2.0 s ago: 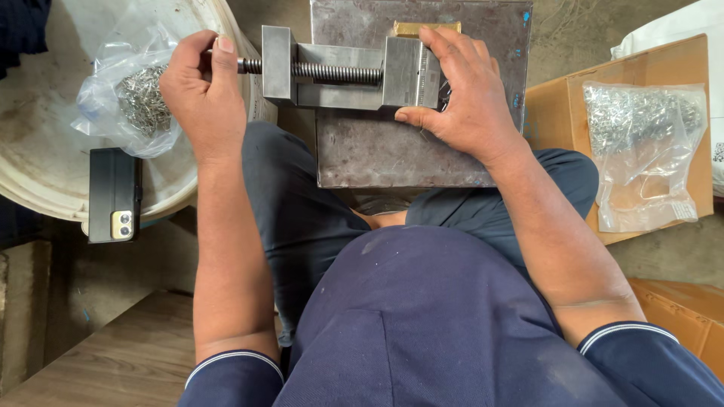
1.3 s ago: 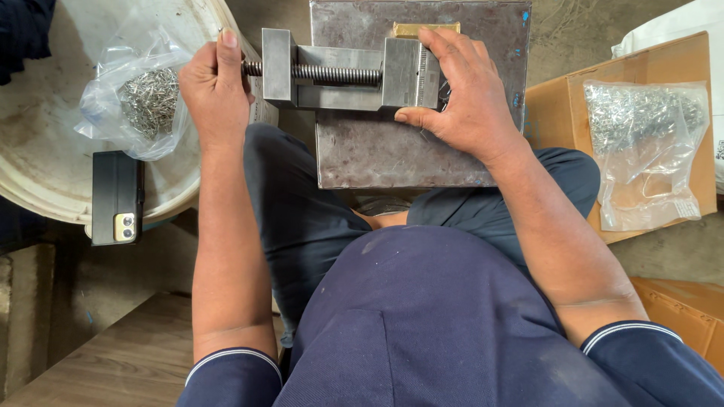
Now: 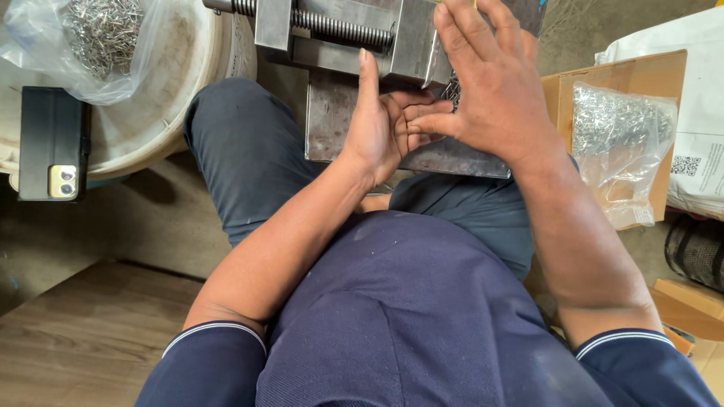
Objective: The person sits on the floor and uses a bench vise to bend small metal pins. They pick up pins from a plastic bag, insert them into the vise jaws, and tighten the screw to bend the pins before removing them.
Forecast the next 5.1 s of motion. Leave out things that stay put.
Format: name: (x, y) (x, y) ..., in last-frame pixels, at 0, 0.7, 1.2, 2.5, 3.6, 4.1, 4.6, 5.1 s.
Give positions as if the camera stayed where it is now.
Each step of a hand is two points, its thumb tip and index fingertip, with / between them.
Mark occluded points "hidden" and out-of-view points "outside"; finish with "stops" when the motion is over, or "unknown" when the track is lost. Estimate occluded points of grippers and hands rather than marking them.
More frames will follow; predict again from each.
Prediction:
vise screw with T-handle: (219, 3) (219, 3) (219, 3) (219, 3) (219, 3) (219, 3) (219, 3) (328, 29)
handful of bent metal pins: hidden (412, 112) (412, 111) (417, 108) (300, 127) (128, 103) hidden hidden
left hand: (358, 57)/(436, 95) (367, 51)/(437, 89) (373, 52)/(441, 94) (399, 68)/(443, 93) (285, 108)/(309, 118) (111, 57)/(134, 63) unknown
right hand: (418, 123)/(446, 14) (422, 131)/(456, 37) (443, 109)/(449, 47) (460, 162)/(480, 133) (442, 135)/(454, 108) (454, 130)/(458, 120) (456, 127)/(457, 125) (465, 132)/(470, 127)

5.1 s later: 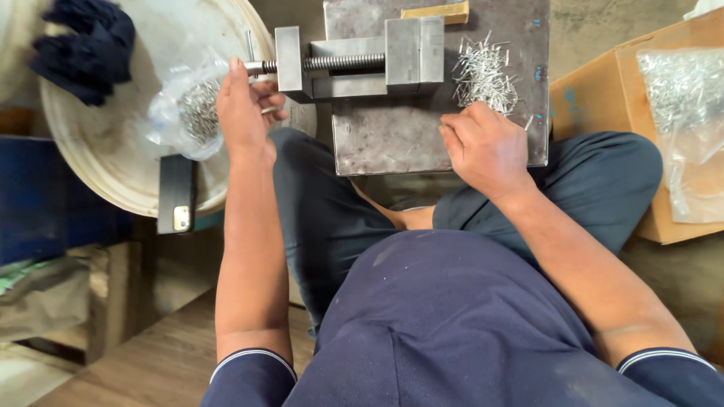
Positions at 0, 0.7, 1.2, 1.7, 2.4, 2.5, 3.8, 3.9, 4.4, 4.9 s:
vise screw with T-handle: (252, 68) (273, 61) (258, 37) (257, 61) (257, 58) (258, 60) (220, 41) stops
small metal pin: hidden hidden hidden hidden hidden hidden (427, 114) (429, 113) (422, 109) (426, 30)
left hand: (233, 56)/(256, 65) (245, 23)/(243, 10) (244, 64)/(235, 54) (267, 66)/(264, 54) (268, 65)/(252, 33) (267, 68)/(251, 32) (420, 123)/(414, 128) (423, 121)/(421, 129) (418, 114)/(418, 125) (395, 105)/(396, 108)
right hand: (442, 129)/(445, 123) (448, 131)/(453, 124) (442, 126)/(448, 116) (443, 133)/(450, 124) (441, 132)/(449, 124) (442, 132)/(449, 124) (430, 108)/(437, 106) (433, 111)/(437, 108) (429, 110)/(433, 103) (434, 29)/(437, 24)

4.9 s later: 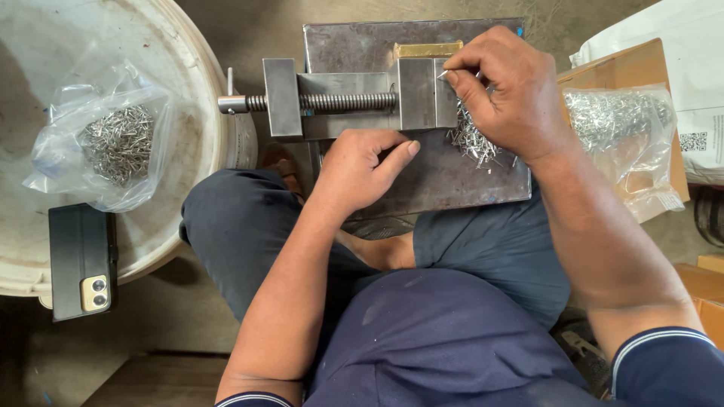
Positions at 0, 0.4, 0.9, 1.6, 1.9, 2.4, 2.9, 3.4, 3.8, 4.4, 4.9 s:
small metal pin: hidden hidden hidden (510, 151) (512, 143) (490, 152) (448, 158) (444, 80) (439, 66) (441, 66) (426, 132)
left hand: (414, 147)/(408, 148) (416, 139)/(408, 145) (417, 134)/(405, 141) (422, 146)/(412, 143) (417, 157)/(411, 156) (445, 175)/(436, 159) (445, 167)/(438, 175) (437, 152)/(428, 140) (438, 153)/(427, 142) (440, 154)/(429, 141) (420, 140)/(431, 139)
right hand: (453, 74)/(457, 70) (450, 73)/(452, 68) (471, 89)/(464, 74) (508, 172)/(517, 154) (511, 149)/(516, 134) (496, 144)/(501, 148) (454, 158)/(459, 154) (457, 81)/(462, 84) (452, 68)/(454, 69) (451, 68)/(455, 68) (426, 132)/(439, 131)

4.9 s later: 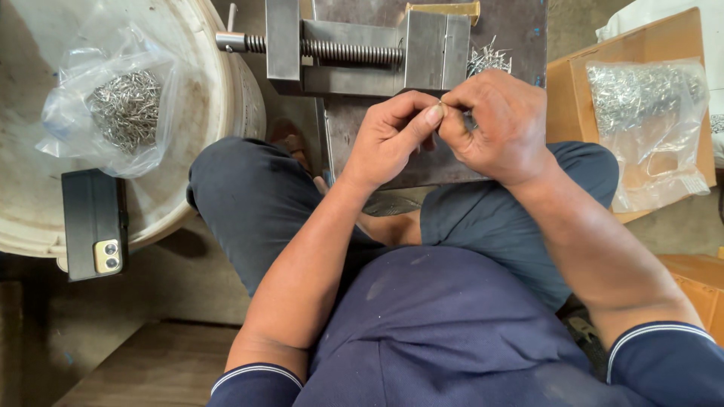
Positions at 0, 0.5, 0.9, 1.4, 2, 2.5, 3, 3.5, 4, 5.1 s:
small metal pin: (440, 105) (449, 102) (461, 32) hidden hidden hidden hidden hidden hidden hidden
small metal pin: hidden hidden hidden hidden hidden hidden hidden (465, 141) (459, 136) (473, 42)
left hand: (434, 114)/(445, 114) (438, 116)/(446, 119) (447, 125)/(448, 121) (446, 123)/(447, 117) (436, 126)/(435, 119) (445, 135)/(441, 126) (443, 130)/(441, 120) (446, 135)/(445, 124) (450, 135)/(449, 133) (458, 140)/(454, 133)
right hand: (441, 105)/(455, 104) (461, 92)/(469, 86) (475, 31)/(481, 27) (506, 51)/(504, 42) (499, 148)/(504, 145) (494, 142)/(501, 148) (481, 148)/(483, 145) (468, 147)/(472, 144) (472, 135)/(465, 136) (486, 44)/(488, 41)

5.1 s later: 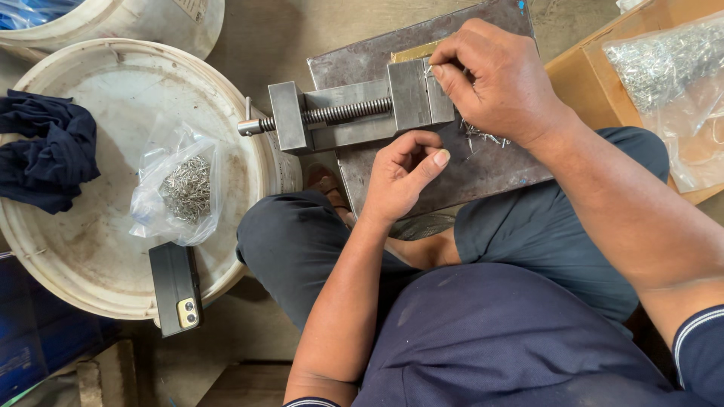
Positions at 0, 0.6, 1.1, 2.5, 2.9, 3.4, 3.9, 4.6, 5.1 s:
small metal pin: hidden hidden (454, 160) (415, 76) hidden hidden hidden hidden hidden
left hand: (444, 158)/(442, 152) (433, 155)/(432, 149) (434, 154)/(431, 146) (432, 156)/(434, 149) (431, 157)/(431, 148) (425, 153)/(427, 147) (430, 155)/(429, 143) (438, 155)/(439, 139) (430, 154)/(436, 154)
right hand: (442, 69)/(443, 66) (467, 127)/(470, 122) (457, 160)/(462, 158) (426, 77)/(429, 74) (479, 97)/(475, 90) (456, 144)/(459, 133) (457, 149)/(460, 145) (457, 141)/(455, 150) (448, 156)/(449, 147)

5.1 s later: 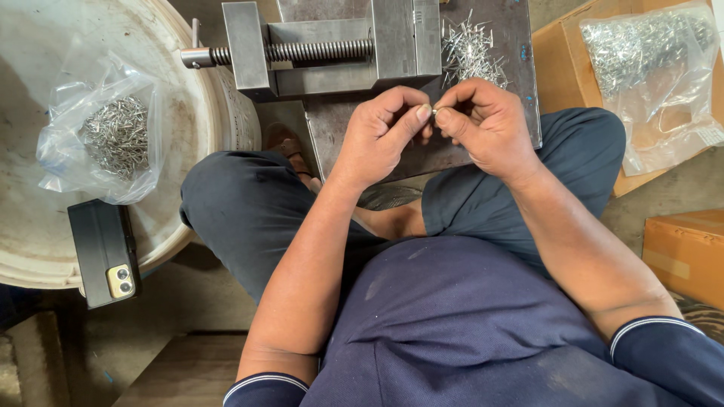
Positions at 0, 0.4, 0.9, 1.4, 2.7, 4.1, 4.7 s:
small metal pin: (433, 111) (435, 111) (439, 109) (453, 59) (419, 21) hidden hidden
left hand: (426, 110)/(431, 110) (425, 109)/(433, 112) (427, 113)/(435, 111) (420, 106)/(427, 106) (425, 107)/(435, 106) (439, 122)/(438, 113) (430, 114)/(431, 120)
right hand: (442, 114)/(443, 105) (450, 110)/(447, 105) (451, 112)/(454, 103) (466, 59)/(471, 52) (430, 19)/(439, 16) (463, 108)/(465, 102) (455, 105)/(456, 105)

